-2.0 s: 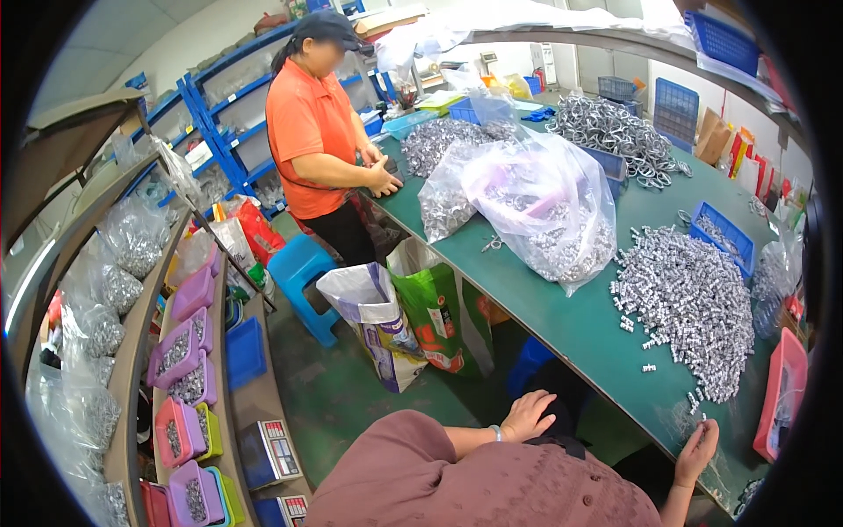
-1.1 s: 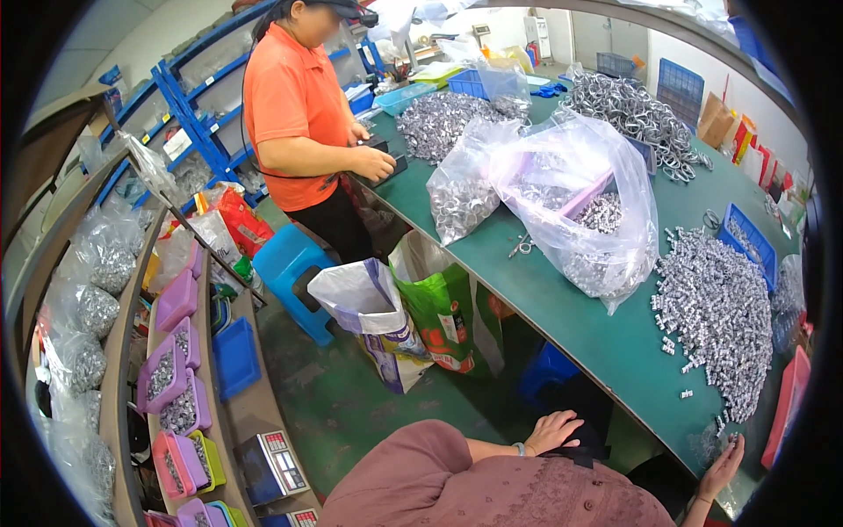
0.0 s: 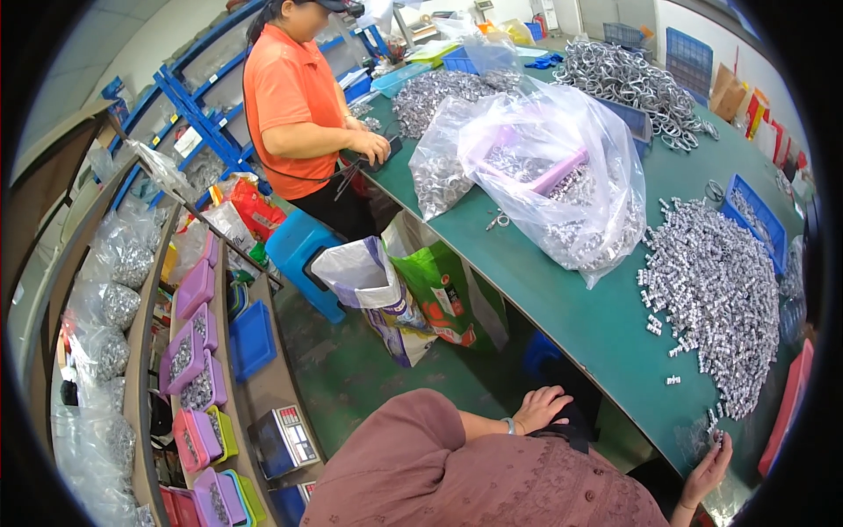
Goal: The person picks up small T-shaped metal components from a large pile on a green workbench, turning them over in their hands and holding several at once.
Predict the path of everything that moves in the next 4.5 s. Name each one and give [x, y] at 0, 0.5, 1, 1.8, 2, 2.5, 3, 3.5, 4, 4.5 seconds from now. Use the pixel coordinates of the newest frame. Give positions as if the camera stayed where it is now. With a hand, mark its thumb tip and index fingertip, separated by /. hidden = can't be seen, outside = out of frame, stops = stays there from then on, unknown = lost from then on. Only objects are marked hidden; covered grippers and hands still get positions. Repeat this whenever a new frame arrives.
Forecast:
handful of small metal components: hidden hidden hidden hidden hidden hidden hidden hidden [696, 398] [685, 412]
small silver metal component: hidden hidden [725, 396] [708, 388] [708, 388] [707, 393] [683, 392] hidden hidden hidden
small silver metal component: hidden hidden hidden hidden hidden hidden [704, 412] [704, 405] [704, 392] hidden
left hand: [565, 420]/[569, 394] [569, 419]/[575, 392] [638, 405]/[644, 398] [703, 387]/[707, 378] [702, 386]/[707, 379] [699, 391]/[708, 382] [686, 379]/[691, 375] [702, 400]/[702, 395] [703, 379]/[704, 386] [700, 394]/[701, 393]
right hand: [719, 449]/[727, 435] [713, 447]/[721, 432] [730, 404]/[727, 395] [715, 401]/[716, 386] [715, 402]/[717, 389] [712, 406]/[716, 391] [700, 421]/[708, 413] [705, 413]/[708, 403] [696, 438]/[711, 419] [702, 424]/[713, 399]

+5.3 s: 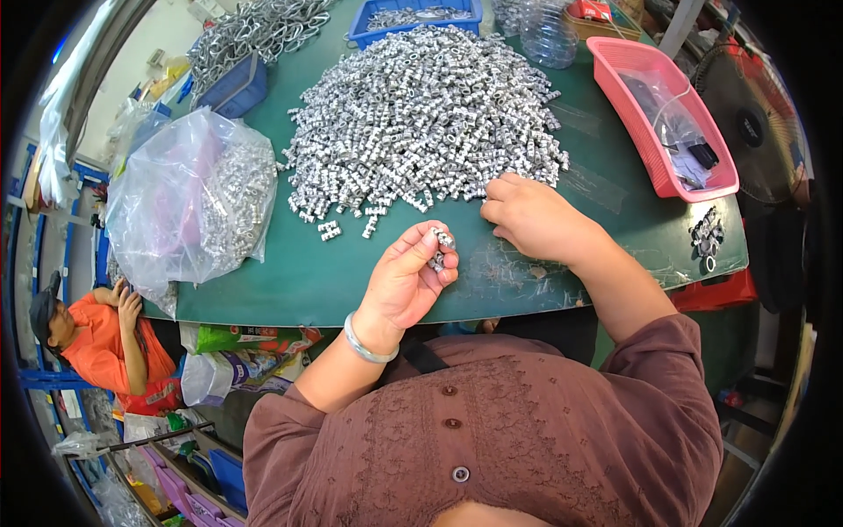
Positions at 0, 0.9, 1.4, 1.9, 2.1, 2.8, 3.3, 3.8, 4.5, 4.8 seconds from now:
small silver metal component: hidden [464, 235] [441, 234] hidden hidden hidden hidden hidden hidden hidden
small silver metal component: hidden hidden hidden hidden [491, 209] [478, 220] [453, 237] [429, 234] hidden hidden
small silver metal component: hidden hidden hidden hidden hidden [495, 234] [494, 234] [492, 233] [449, 236] [439, 239]
left hand: [430, 233]/[441, 229] [443, 230]/[452, 226] [427, 228]/[441, 224] [406, 228]/[428, 221] [410, 232]/[429, 224] [436, 242]/[441, 233] [438, 233]/[442, 224] [415, 223]/[428, 225] [434, 231]/[445, 224] [424, 232]/[438, 222]
right hand: [503, 233]/[498, 219] [468, 249]/[465, 219] [498, 214]/[497, 199] [499, 209]/[497, 199] [502, 213]/[499, 204] [492, 218]/[492, 217] [477, 237]/[474, 226] [505, 236]/[503, 225] [485, 225]/[485, 198] [503, 206]/[502, 193]

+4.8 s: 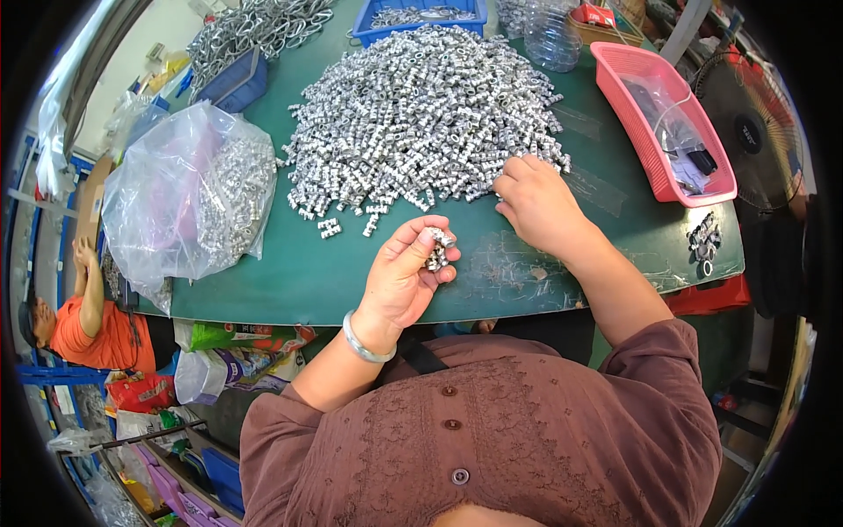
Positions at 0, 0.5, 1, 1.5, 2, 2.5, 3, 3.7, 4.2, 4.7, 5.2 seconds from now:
handful of small metal components: [437, 250] [424, 254] [436, 252] [444, 255] [433, 254] [428, 265] [435, 266] [428, 256] stops
small silver metal component: hidden [486, 216] [469, 222] [451, 226] hidden hidden hidden hidden hidden hidden hidden
small silver metal component: hidden hidden hidden hidden hidden [478, 208] [490, 237] [462, 235] [459, 230] stops
left hand: [426, 232]/[441, 222] [415, 233]/[429, 224] [419, 227]/[436, 223] [437, 227]/[444, 224] [418, 232]/[426, 231] [425, 237]/[433, 227] [446, 240]/[446, 229] [451, 249]/[450, 232] [448, 238]/[450, 225] [453, 239]/[452, 222] [445, 232]/[449, 218]
right hand: [504, 207]/[504, 194] [488, 214]/[482, 203] [481, 211]/[469, 207] [490, 198]/[487, 186] [494, 206]/[493, 197] [494, 208]/[490, 204] [500, 217]/[493, 217] [481, 234]/[476, 230] [476, 233]/[476, 228] [478, 224]/[474, 223] [476, 226]/[475, 223]

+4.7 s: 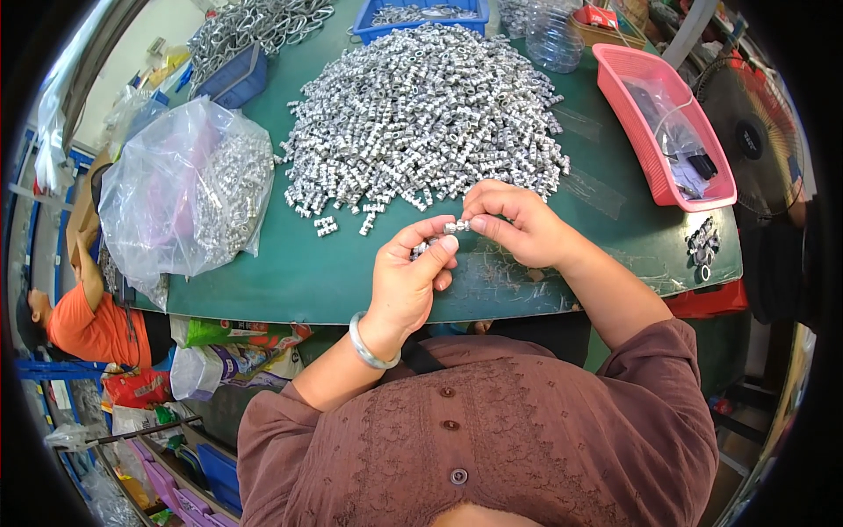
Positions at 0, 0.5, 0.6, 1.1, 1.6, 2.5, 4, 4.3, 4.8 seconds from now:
handful of small metal components: [420, 252] [426, 255] [426, 255] [435, 262] [429, 259] [425, 272] [427, 266] [428, 255] [417, 248]
small silver metal component: [457, 227] [454, 224] [454, 223] [449, 229] [440, 232] hidden hidden hidden hidden
small silver metal component: hidden hidden hidden hidden hidden [467, 216] [453, 221] [454, 231] [451, 230]
left hand: [450, 240]/[449, 222] [442, 232]/[446, 218] [442, 233]/[446, 216] [432, 224]/[444, 211] [424, 227]/[440, 212] [429, 241]/[431, 227] [419, 231]/[433, 222] [439, 236]/[446, 226] [440, 239]/[442, 221]
right hand: [475, 225]/[471, 224] [473, 226]/[472, 223] [472, 226]/[473, 223] [469, 238]/[468, 227] [499, 209]/[502, 203] [482, 218]/[482, 211] [469, 227]/[470, 217] [468, 236]/[469, 223] [468, 238]/[474, 226]

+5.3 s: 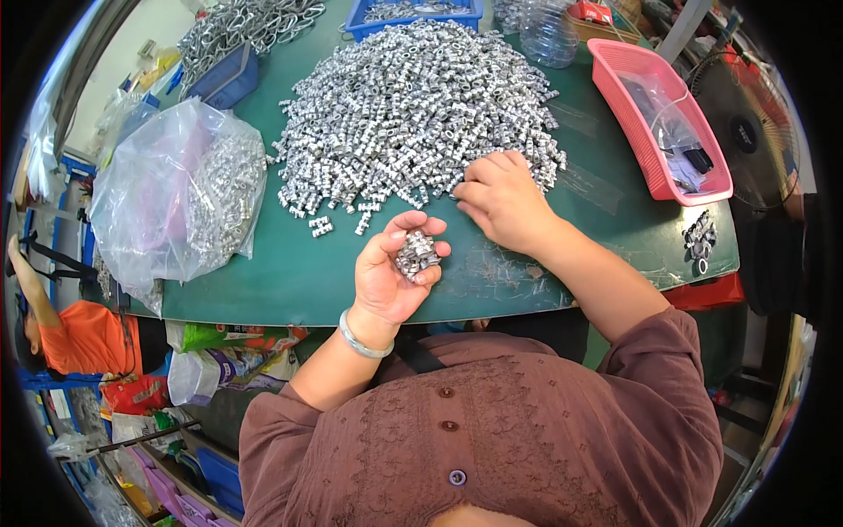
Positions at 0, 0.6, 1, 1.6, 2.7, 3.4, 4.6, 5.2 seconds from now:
handful of small metal components: [416, 254] [410, 263] [420, 263] [417, 264] [421, 251] [424, 256] [348, 286] [327, 308]
small silver metal component: hidden [463, 202] [463, 202] [465, 242] [450, 238] [452, 238] [383, 260] [347, 297]
left hand: [401, 227]/[415, 220] [408, 232]/[410, 224] [420, 232]/[421, 222] [418, 230]/[420, 224] [454, 247]/[448, 230] [455, 244]/[450, 235] [379, 271]/[369, 263] [323, 282]/[328, 278]
right hand: [465, 206]/[466, 197] [470, 214]/[476, 197] [476, 210]/[478, 208] [478, 248]/[478, 239] [465, 234]/[453, 231] [464, 235]/[446, 236] [393, 265]/[382, 258] [348, 309]/[354, 301]

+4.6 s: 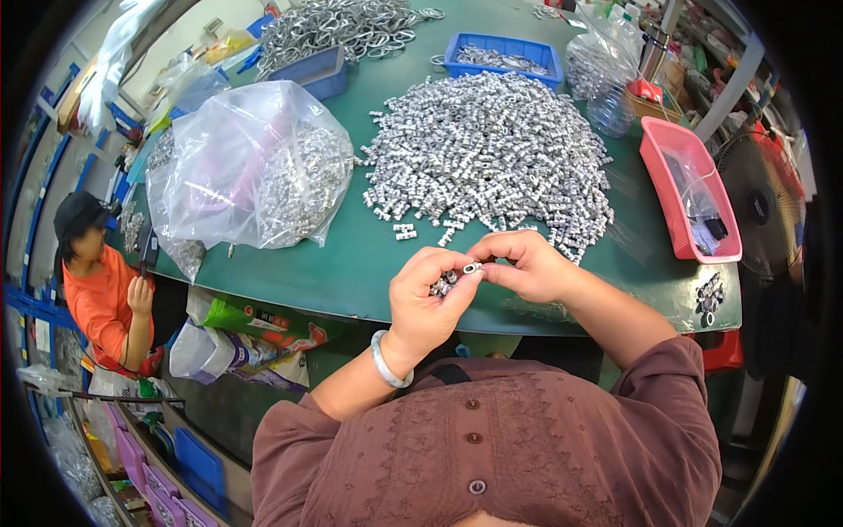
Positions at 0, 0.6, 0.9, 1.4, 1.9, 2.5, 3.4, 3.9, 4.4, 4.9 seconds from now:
large clear plastic bag of metal parts: [257, 169] [257, 169] [257, 169] [257, 169] [257, 169] [258, 175] [270, 147] [265, 158] [281, 134] [280, 144]
handful of small metal components: [444, 282] [409, 302] [334, 313] [165, 224] hidden hidden hidden hidden hidden hidden
small silver metal component: [472, 267] [429, 296] hidden hidden hidden hidden hidden hidden hidden hidden
left hand: [474, 274]/[469, 265] [413, 277]/[417, 275] [316, 291]/[325, 286] [153, 205]/[162, 201] [225, 91]/[272, 115] [196, 218]/[170, 224] [176, 116]/[175, 113] [158, 163]/[168, 184] [189, 68]/[189, 67] [157, 102]/[157, 115]
right hand: [481, 273]/[470, 266] [434, 304]/[438, 299] [463, 302]/[466, 296] [527, 244]/[527, 245] [534, 237]/[536, 240] [533, 241]/[535, 243] [533, 248]/[535, 247] [530, 259]/[535, 258] [532, 260]/[535, 257] [535, 272]/[538, 268]

